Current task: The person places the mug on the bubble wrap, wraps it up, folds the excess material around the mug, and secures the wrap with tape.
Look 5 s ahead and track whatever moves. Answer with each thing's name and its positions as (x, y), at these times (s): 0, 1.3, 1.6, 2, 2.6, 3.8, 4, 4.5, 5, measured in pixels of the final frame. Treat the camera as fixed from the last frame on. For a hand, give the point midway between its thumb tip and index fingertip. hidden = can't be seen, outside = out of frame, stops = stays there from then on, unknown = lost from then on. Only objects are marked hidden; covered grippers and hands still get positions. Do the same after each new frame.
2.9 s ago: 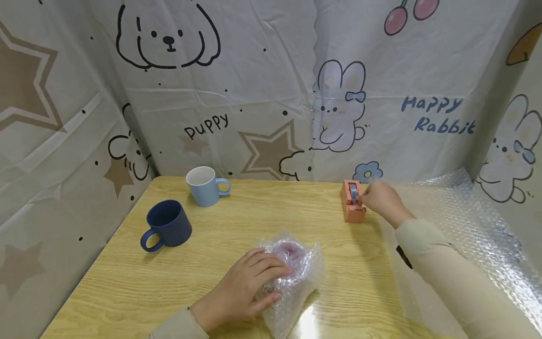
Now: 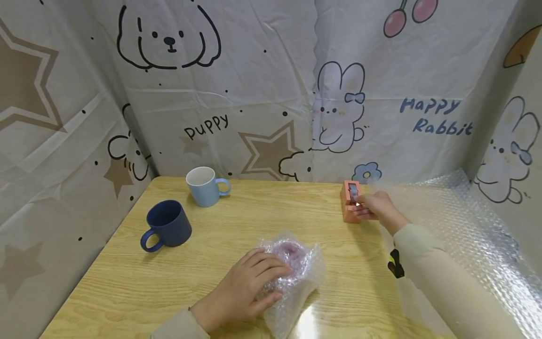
strip of clear tape: (353, 202) (354, 209) (355, 208) (355, 208) (355, 213) (354, 222) stops
right hand: (345, 200) (345, 215) (346, 207) (346, 207) (346, 217) (343, 232) (342, 232) (340, 230) (339, 229)

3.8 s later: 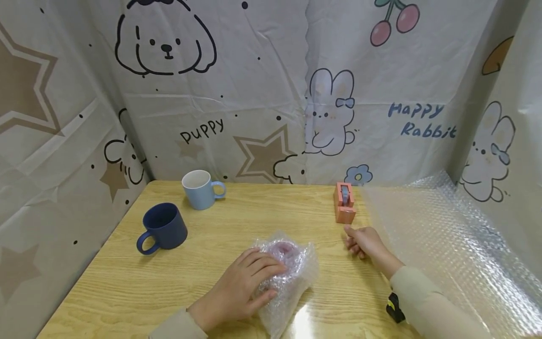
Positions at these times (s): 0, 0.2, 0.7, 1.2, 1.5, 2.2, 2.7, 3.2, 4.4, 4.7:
right hand: (336, 231) (335, 232) (333, 230) (333, 229) (332, 229) (335, 231) (342, 234) (344, 219) (337, 220) (337, 221)

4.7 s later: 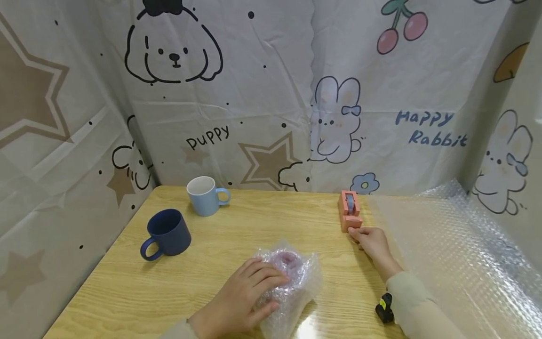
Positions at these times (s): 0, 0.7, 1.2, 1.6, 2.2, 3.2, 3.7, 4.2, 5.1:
strip of clear tape: (351, 227) (359, 218) (341, 222) (313, 238) (286, 256) (283, 254) (282, 262) (282, 264) (278, 260)
right hand: (343, 230) (349, 214) (332, 220) (306, 238) (279, 254) (275, 253) (277, 260) (278, 263) (271, 256)

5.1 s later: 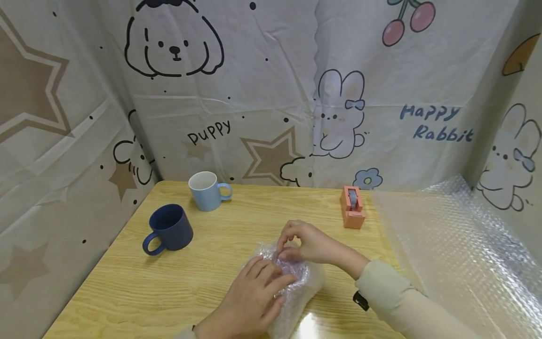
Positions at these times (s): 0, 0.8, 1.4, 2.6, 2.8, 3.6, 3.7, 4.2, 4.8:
right hand: (273, 252) (271, 242) (269, 239) (287, 237) (286, 237) (335, 209) (342, 205) (352, 210) (346, 210)

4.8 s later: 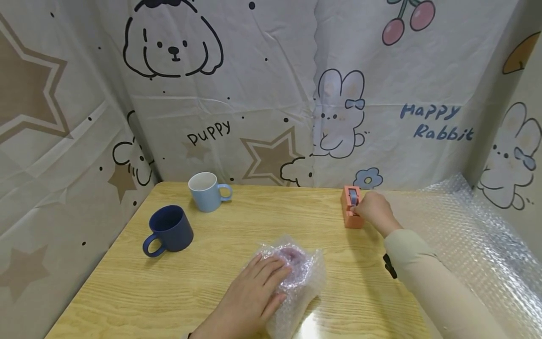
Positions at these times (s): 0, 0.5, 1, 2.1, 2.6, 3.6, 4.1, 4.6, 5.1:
strip of clear tape: hidden hidden (356, 204) (358, 207) (358, 215) (359, 224) (311, 232) (278, 245) (276, 249)
right hand: (347, 210) (350, 205) (348, 202) (349, 209) (348, 220) (348, 226) (303, 229) (272, 241) (270, 244)

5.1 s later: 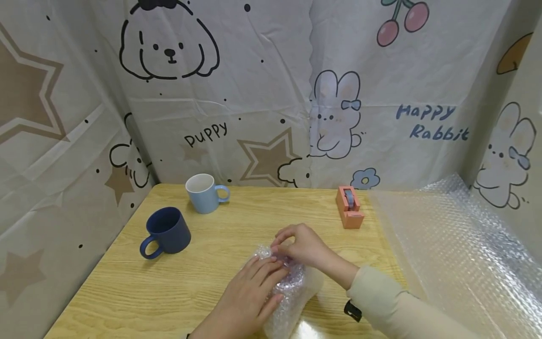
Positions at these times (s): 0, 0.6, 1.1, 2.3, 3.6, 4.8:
left hand: (281, 277) (281, 278) (281, 278) (278, 277) (272, 263) (296, 265)
right hand: (267, 245) (267, 244) (267, 248) (275, 245) (335, 237) (334, 241)

